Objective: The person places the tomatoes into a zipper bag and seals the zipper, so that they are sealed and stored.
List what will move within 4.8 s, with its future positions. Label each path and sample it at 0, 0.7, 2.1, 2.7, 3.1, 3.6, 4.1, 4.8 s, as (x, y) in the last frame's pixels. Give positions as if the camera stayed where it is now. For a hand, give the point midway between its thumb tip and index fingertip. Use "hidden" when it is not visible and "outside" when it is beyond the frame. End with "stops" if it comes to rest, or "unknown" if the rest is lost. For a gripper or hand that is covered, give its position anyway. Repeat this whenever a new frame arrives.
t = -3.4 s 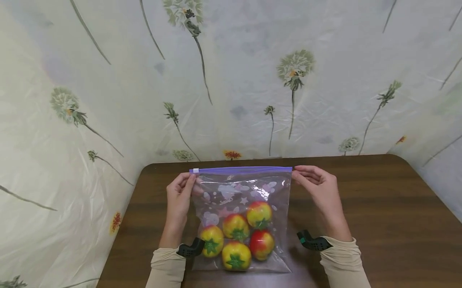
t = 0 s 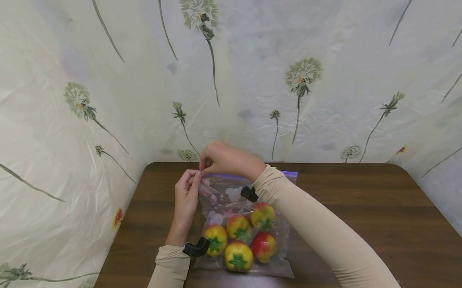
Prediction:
right hand: (212, 173) (214, 174) (224, 173) (225, 173) (229, 174) (234, 173) (239, 174) (247, 174)

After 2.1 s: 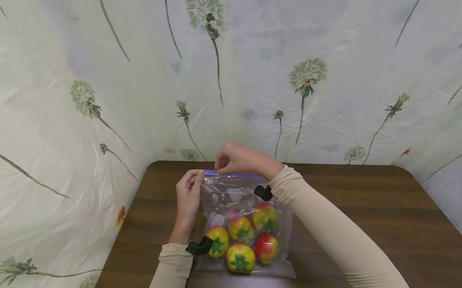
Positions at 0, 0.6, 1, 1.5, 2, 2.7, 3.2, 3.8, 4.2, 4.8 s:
right hand: (227, 172) (228, 173) (232, 173) (238, 173) (242, 174) (250, 174) (257, 174) (266, 174) (271, 174) (278, 173)

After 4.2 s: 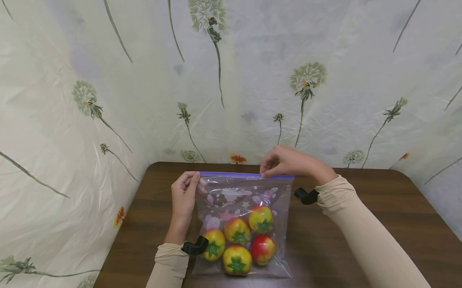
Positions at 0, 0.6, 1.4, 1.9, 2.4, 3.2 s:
right hand: (270, 176) (278, 175) (287, 175) (289, 176) (287, 181) (281, 184)

